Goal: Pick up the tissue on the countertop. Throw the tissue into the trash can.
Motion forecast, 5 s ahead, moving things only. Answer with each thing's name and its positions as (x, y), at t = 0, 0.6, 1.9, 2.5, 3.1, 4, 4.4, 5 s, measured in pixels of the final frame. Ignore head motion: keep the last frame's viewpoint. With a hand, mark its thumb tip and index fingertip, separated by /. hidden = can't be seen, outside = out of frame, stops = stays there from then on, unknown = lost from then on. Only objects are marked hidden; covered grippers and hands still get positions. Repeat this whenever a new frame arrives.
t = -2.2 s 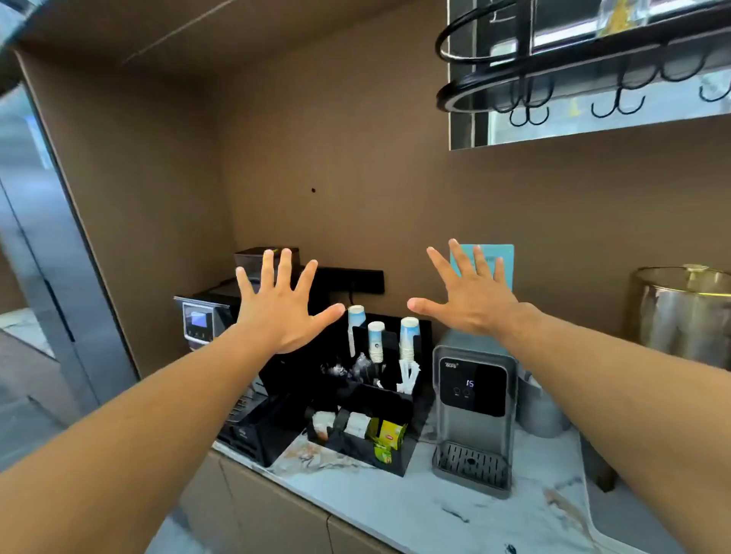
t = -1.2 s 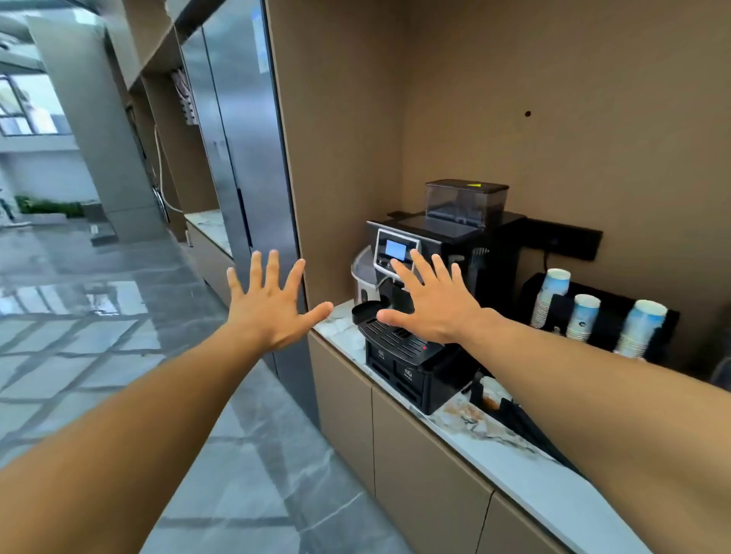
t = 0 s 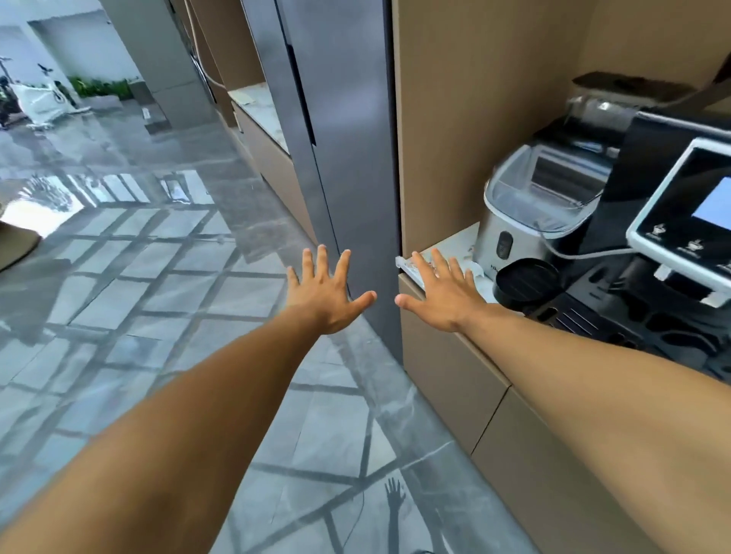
crumpled white tissue: hidden (443, 271) (453, 279) (435, 295) (464, 383) outside outside outside
crumpled white tissue: (477, 278) (477, 278) (470, 287) (465, 299) (496, 410) outside hidden hidden
left hand: (373, 290)/(344, 248) (420, 280)/(422, 256) (439, 282)/(452, 287) (439, 287)/(448, 292) (473, 378)/(478, 386) outside outside outside
right hand: (397, 297)/(416, 252) (443, 290)/(463, 271) (483, 309)/(488, 299) (480, 318)/(484, 318) (517, 442)/(521, 428) outside unknown

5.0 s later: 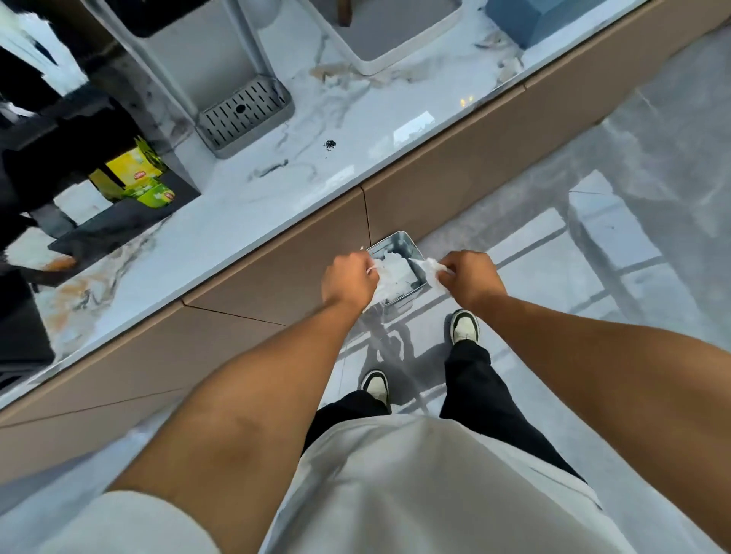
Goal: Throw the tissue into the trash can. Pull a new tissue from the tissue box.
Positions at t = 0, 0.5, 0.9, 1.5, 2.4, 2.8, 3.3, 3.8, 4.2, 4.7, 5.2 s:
crumpled white tissue: (379, 283) (386, 265) (391, 253) (397, 276) (387, 266) (387, 266) hidden hidden hidden hidden hidden
crumpled white tissue: (431, 271) (447, 227) (427, 240) (411, 264) (400, 259) (400, 259) hidden hidden hidden hidden hidden
left hand: (369, 269)/(372, 270) (392, 243)/(393, 247) (385, 260)/(386, 262) (386, 273)/(387, 274) (392, 268)/(374, 260) (386, 251)/(354, 248) (372, 216)/(324, 221) (370, 147)/(310, 147) (425, 93)/(366, 82) (536, 20)/(479, 10) outside
right hand: (445, 272)/(445, 274) (449, 232)/(453, 238) (432, 242)/(434, 247) (409, 257)/(414, 261) (401, 264)/(398, 239) (390, 239)/(394, 217) (386, 205)/(387, 178) (385, 144)/(387, 111) (442, 98)/(452, 62) (552, 6)/outside outside

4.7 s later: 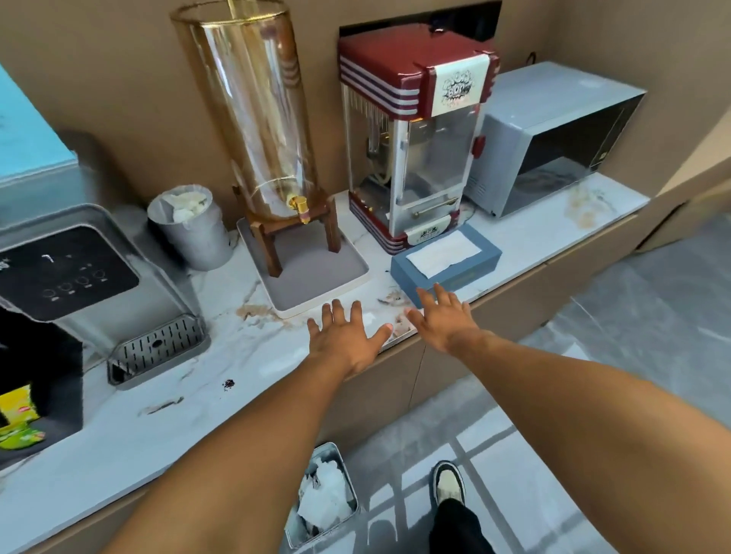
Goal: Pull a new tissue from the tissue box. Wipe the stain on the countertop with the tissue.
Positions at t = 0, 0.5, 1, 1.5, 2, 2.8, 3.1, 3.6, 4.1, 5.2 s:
flat white tissue sheet: (443, 254) (436, 258) (436, 261) (431, 263) (366, 282) (226, 359) (223, 366) (219, 367) (210, 379) (232, 430)
left hand: (391, 320)/(357, 297) (424, 263)/(414, 260) (421, 261)/(415, 260) (409, 262)/(411, 265) (336, 287)/(334, 285) (167, 386)/(178, 381) (165, 397)/(176, 395) (170, 386)/(167, 376) (165, 399)/(157, 384) (166, 400)/(158, 386)
right hand: (411, 305)/(422, 284) (475, 262)/(465, 236) (467, 248)/(458, 237) (462, 243)/(454, 240) (395, 260)/(385, 260) (246, 335)/(238, 342) (243, 338)/(236, 344) (235, 343)/(231, 340) (215, 364)/(211, 358) (236, 403)/(227, 406)

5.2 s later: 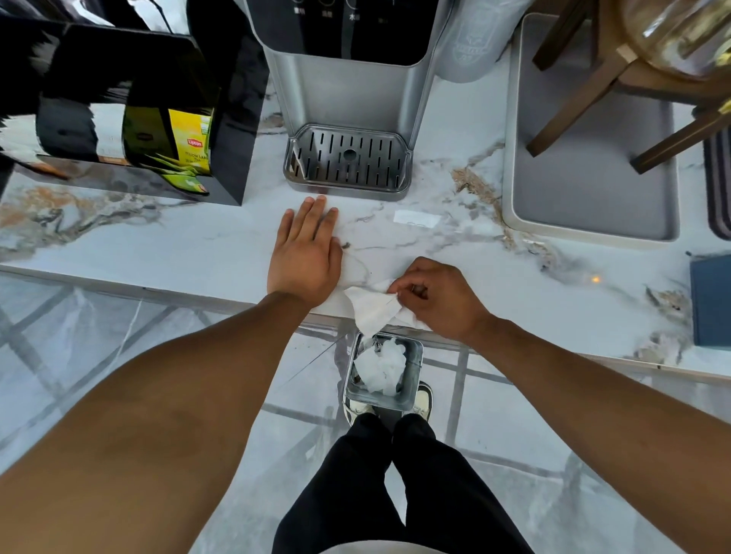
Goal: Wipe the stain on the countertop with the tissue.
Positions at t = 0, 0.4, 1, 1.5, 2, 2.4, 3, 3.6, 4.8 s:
flat white tissue sheet: (373, 308) (377, 335) (361, 222) (346, 241) (368, 360) (359, 282) (349, 210) (327, 290) (428, 243)
left hand: (332, 237)/(328, 210) (332, 237)/(328, 209) (331, 238)/(325, 207) (335, 241)/(328, 209) (329, 239)/(328, 211) (331, 254)/(328, 212) (270, 244)/(265, 216) (268, 247)/(265, 217) (348, 260)/(344, 231)
right hand: (402, 296)/(392, 293) (404, 325)/(392, 325) (397, 224)/(383, 219) (373, 254)/(360, 250) (389, 335)/(375, 340) (394, 278)/(380, 275) (385, 224)/(370, 218) (356, 272)/(343, 268) (470, 248)/(452, 240)

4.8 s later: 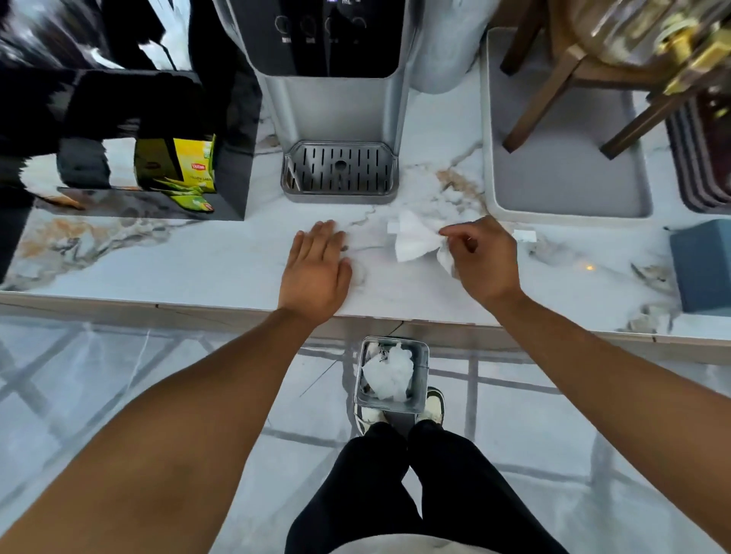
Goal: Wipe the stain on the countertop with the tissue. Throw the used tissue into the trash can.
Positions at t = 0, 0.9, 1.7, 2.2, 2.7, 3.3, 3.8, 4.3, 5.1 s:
flat white tissue sheet: (420, 238) (412, 297) (410, 273) (419, 276) (417, 276) (425, 348) (408, 383) (398, 378) (392, 373)
left hand: (347, 260)/(341, 235) (382, 260)/(378, 234) (376, 259)/(362, 255) (381, 271)/(369, 259) (369, 268)/(365, 262) (379, 355)/(372, 357) (373, 383)/(364, 390) (371, 372)/(364, 380) (368, 371)/(370, 378)
right hand: (459, 239)/(442, 233) (447, 313)/(432, 300) (446, 258)/(450, 238) (463, 276)/(465, 269) (469, 274)/(471, 268) (482, 337)/(484, 339) (450, 379)/(450, 380) (429, 377)/(430, 378) (417, 366)/(420, 378)

